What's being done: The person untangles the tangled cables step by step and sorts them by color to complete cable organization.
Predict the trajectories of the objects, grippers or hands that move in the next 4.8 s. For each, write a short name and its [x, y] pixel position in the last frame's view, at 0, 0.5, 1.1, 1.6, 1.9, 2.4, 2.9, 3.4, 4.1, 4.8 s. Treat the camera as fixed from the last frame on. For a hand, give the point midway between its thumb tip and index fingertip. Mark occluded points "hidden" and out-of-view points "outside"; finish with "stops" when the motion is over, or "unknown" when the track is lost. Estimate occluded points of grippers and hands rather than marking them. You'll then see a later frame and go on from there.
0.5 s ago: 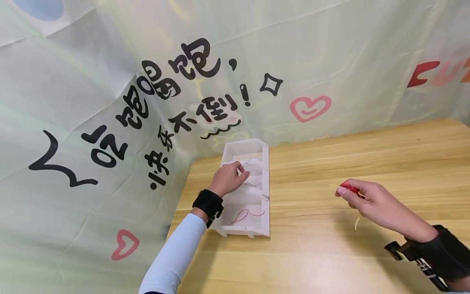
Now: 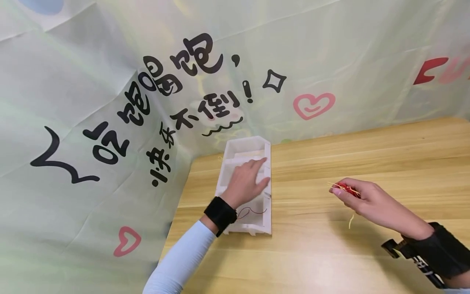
bundle of red and yellow cables: [347, 189] [340, 192] [335, 193] [357, 189] [353, 188] [353, 195] [354, 196] [352, 196] [344, 197] [349, 202]
thin yellow cable: [339, 186] [334, 188] [325, 193] [310, 177] [301, 167] [273, 151] [256, 150] [252, 154] stops
thin yellow cable: [351, 219] [344, 221] [346, 223] [371, 220] [366, 220] [367, 227] [367, 229] [364, 229] [351, 227] [353, 229]
left hand: [272, 168] [331, 186] [316, 185] unknown
right hand: [338, 195] [329, 196] [330, 201] [348, 197] [348, 196] [349, 203] [349, 206] [347, 207] [335, 203] [336, 208]

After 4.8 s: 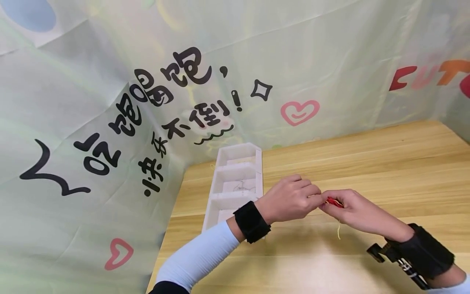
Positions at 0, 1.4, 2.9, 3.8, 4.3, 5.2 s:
bundle of red and yellow cables: [334, 202] [345, 193] [340, 200] [344, 200] [342, 201] [330, 199]
thin yellow cable: [338, 227] hidden [236, 178] [234, 160] [241, 159] hidden
right hand: [323, 208] [340, 201] [337, 209] [340, 208] [338, 209] [328, 210]

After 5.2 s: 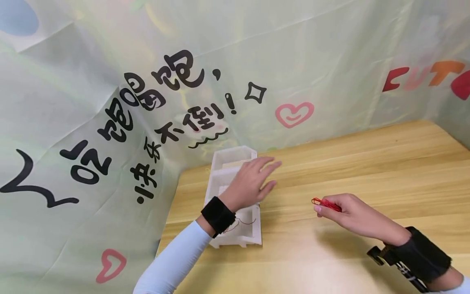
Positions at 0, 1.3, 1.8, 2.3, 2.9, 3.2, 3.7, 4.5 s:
bundle of red and yellow cables: [327, 204] [316, 208] [315, 203] [352, 174] [339, 182] [335, 186] [332, 190] [320, 194]
thin red cable: hidden [306, 206] [305, 204] [276, 201] [257, 195] [248, 210] [243, 216] [245, 224]
thin red cable: hidden hidden hidden [338, 172] [326, 181] [324, 186] [320, 190] [310, 194]
left hand: [283, 173] [303, 203] [294, 205] [258, 204] [234, 213] [225, 220] [223, 224] [276, 201]
right hand: [326, 215] [319, 218] [319, 208] [365, 180] [353, 186] [350, 190] [344, 192] [331, 194]

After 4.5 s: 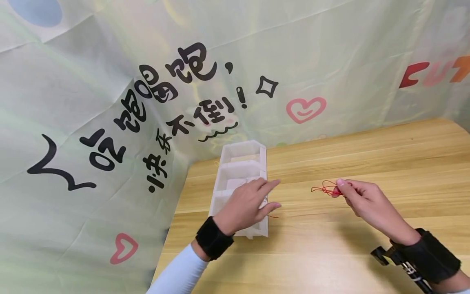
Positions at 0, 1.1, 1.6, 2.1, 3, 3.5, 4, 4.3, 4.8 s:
bundle of red and yellow cables: [330, 189] [331, 191] [360, 185] [348, 187] [343, 190] [341, 191] [339, 192] [331, 194] [327, 201]
thin red cable: [319, 189] [321, 186] [282, 172] [263, 177] [249, 196] [246, 206] [244, 214] stops
left hand: [285, 195] [307, 183] [261, 176] [245, 183] [232, 202] [236, 202] [245, 207] [304, 197] [326, 201]
right hand: [341, 190] [336, 193] [368, 191] [357, 192] [346, 192] [344, 188] [342, 189] [334, 193] [331, 197]

